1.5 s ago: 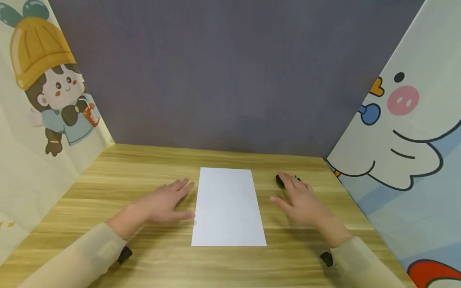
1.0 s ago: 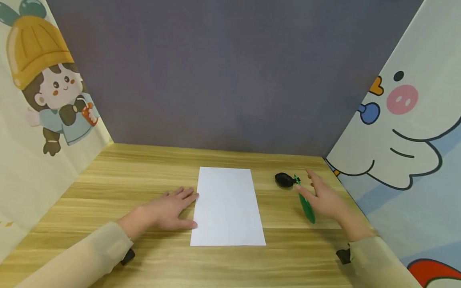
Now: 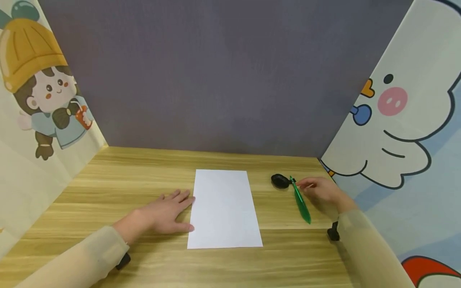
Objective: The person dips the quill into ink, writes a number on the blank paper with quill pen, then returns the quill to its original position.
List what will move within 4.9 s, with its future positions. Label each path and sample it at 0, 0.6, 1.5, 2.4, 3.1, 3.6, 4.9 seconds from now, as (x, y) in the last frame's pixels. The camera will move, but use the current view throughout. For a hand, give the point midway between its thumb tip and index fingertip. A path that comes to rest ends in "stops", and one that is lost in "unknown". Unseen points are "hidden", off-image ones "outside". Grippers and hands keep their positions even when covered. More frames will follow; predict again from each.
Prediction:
green feather quill pen: (300, 201) (300, 201) (295, 198) (308, 172) (315, 166) (317, 169) (307, 169)
right hand: (304, 188) (299, 191) (301, 190) (305, 182) (302, 175) (303, 177) (296, 176)

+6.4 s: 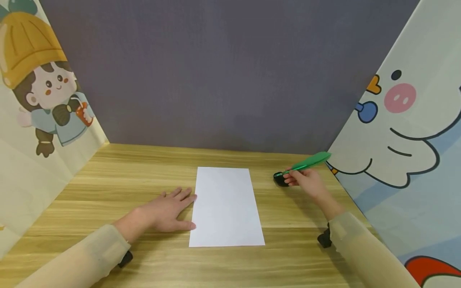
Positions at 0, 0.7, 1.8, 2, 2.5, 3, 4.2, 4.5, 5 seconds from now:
green feather quill pen: (305, 164) (278, 163) (255, 162) stops
right hand: (291, 171) (266, 171) (245, 171) stops

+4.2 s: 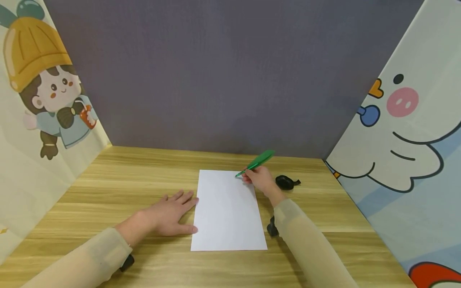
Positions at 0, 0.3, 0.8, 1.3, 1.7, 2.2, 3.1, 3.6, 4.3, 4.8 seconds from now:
right hand: (247, 171) (247, 171) (247, 171) (246, 172) (245, 172) (244, 173) (241, 174) stops

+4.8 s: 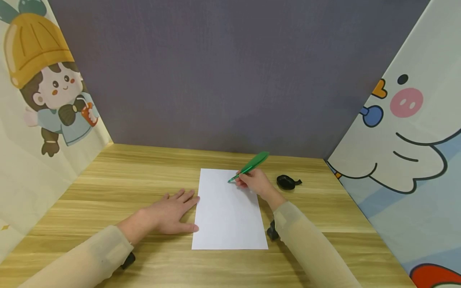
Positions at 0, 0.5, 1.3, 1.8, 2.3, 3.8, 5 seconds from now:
green feather quill pen: (249, 166) (248, 168) (245, 169) (245, 170) (243, 172) (239, 176) (238, 182)
right hand: (240, 176) (238, 177) (236, 179) (235, 181) (233, 184) (230, 190) (229, 198)

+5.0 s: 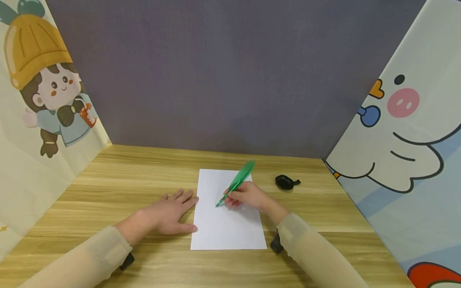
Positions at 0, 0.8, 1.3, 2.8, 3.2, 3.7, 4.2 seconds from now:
green feather quill pen: (237, 182) (237, 187) (238, 190) (245, 198) (246, 198) (250, 198) (253, 198)
right hand: (228, 198) (228, 203) (230, 206) (238, 215) (240, 215) (244, 215) (248, 215)

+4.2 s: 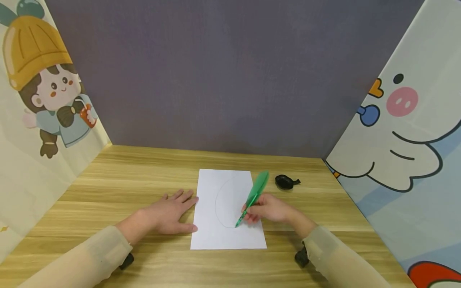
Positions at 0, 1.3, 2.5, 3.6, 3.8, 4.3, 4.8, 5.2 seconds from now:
green feather quill pen: (253, 198) (259, 196) (265, 190) (267, 183) (267, 183) (266, 180) (263, 178) (261, 178)
right hand: (247, 214) (254, 212) (259, 206) (259, 197) (259, 196) (258, 193) (255, 190) (253, 189)

